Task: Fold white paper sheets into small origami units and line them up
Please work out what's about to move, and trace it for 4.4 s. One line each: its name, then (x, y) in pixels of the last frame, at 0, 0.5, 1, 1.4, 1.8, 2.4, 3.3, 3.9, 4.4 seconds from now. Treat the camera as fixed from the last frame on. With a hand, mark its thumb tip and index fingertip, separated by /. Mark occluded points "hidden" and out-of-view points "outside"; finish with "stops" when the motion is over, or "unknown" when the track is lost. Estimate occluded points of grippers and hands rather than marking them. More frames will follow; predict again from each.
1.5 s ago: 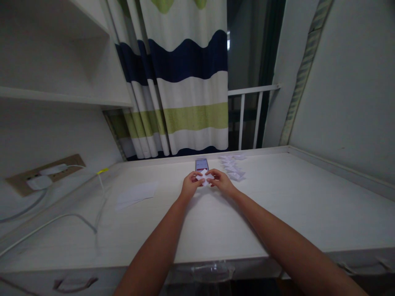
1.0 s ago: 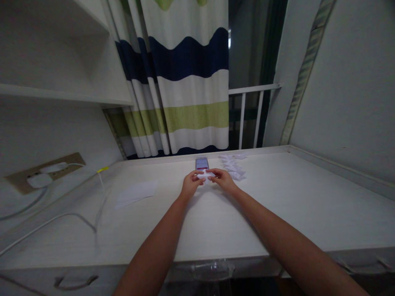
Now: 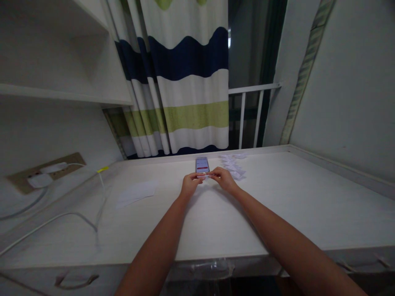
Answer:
left hand: (206, 178)/(205, 175) (205, 178)/(204, 177) (205, 176)/(205, 174) (204, 174)/(206, 175) (206, 178)/(207, 176) (209, 182)/(206, 171) (205, 177)/(204, 174) (209, 182)/(203, 170) (211, 182)/(210, 185)

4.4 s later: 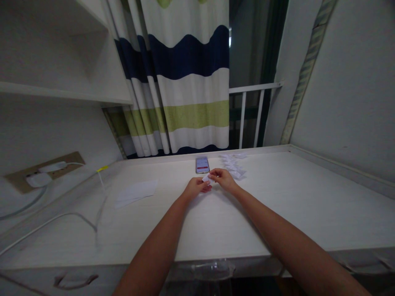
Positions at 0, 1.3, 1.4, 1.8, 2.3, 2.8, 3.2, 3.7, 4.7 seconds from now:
left hand: (212, 182)/(210, 185) (212, 183)/(210, 186) (212, 182)/(209, 183) (209, 180)/(207, 181) (207, 178)/(207, 179) (195, 169)/(195, 171) (196, 168)/(195, 171) (205, 176)/(195, 173) (209, 180)/(201, 174)
right hand: (208, 176)/(208, 176) (208, 178)/(208, 178) (209, 177)/(209, 176) (208, 181)/(209, 181) (208, 179)/(209, 179) (209, 174)/(213, 175) (211, 171)/(214, 172) (211, 171)/(215, 171) (207, 180)/(206, 178)

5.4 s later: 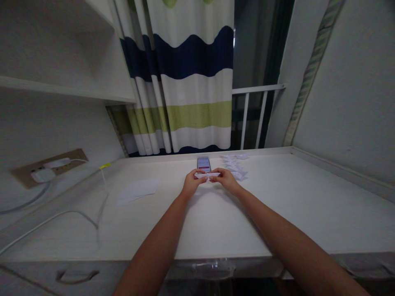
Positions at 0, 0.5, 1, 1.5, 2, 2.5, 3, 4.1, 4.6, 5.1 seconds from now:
white origami paper boat: (207, 175) (207, 177) (207, 175) (206, 174) (205, 173) (204, 174) (208, 183) stops
left hand: (209, 178)/(205, 174) (209, 179)/(206, 175) (205, 175)/(205, 176) (201, 171)/(204, 171) (196, 168)/(201, 170) (194, 166)/(199, 170) (205, 171)/(206, 176) (210, 180)/(209, 174) stops
right hand: (209, 178)/(209, 175) (209, 178)/(209, 178) (211, 176)/(211, 176) (212, 174)/(210, 175) (213, 172)/(210, 176) (213, 172)/(210, 178) (208, 180)/(209, 182) stops

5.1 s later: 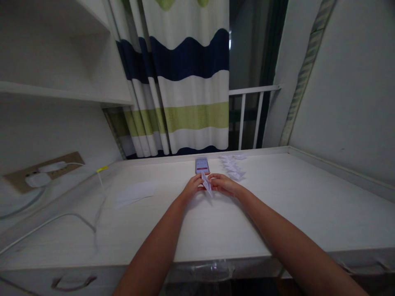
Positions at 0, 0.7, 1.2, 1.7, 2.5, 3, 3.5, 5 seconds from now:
white origami paper boat: (207, 184) (207, 182) (207, 182) (210, 185) (207, 183) (205, 182) (206, 181) (211, 170)
left hand: (206, 181)/(209, 174) (208, 183)/(209, 174) (208, 183)/(209, 175) (210, 187)/(212, 176) (207, 182)/(207, 173) (206, 181)/(206, 174) (206, 182)/(207, 173) (200, 168)/(199, 170)
right hand: (209, 182)/(208, 180) (209, 179)/(209, 180) (208, 178)/(210, 180) (208, 180)/(208, 184) (206, 180)/(205, 179) (206, 181)/(204, 178) (208, 182)/(205, 178) (220, 163)/(221, 166)

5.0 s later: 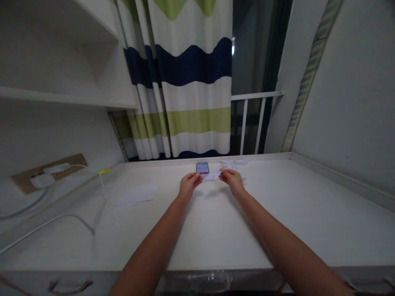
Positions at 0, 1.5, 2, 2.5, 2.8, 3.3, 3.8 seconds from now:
white origami paper boat: (211, 176) (247, 163) (247, 162) (245, 166) stops
left hand: (200, 173)/(199, 175) (238, 162)/(239, 162) (235, 160)/(237, 160) (208, 171)/(210, 176) (202, 188)/(204, 190) (197, 186)/(200, 186) (157, 195)/(153, 188)
right hand: (220, 169)/(221, 172) (253, 162)/(254, 163) (256, 160)/(255, 161) (222, 166)/(222, 170) (215, 182)/(215, 187) stops

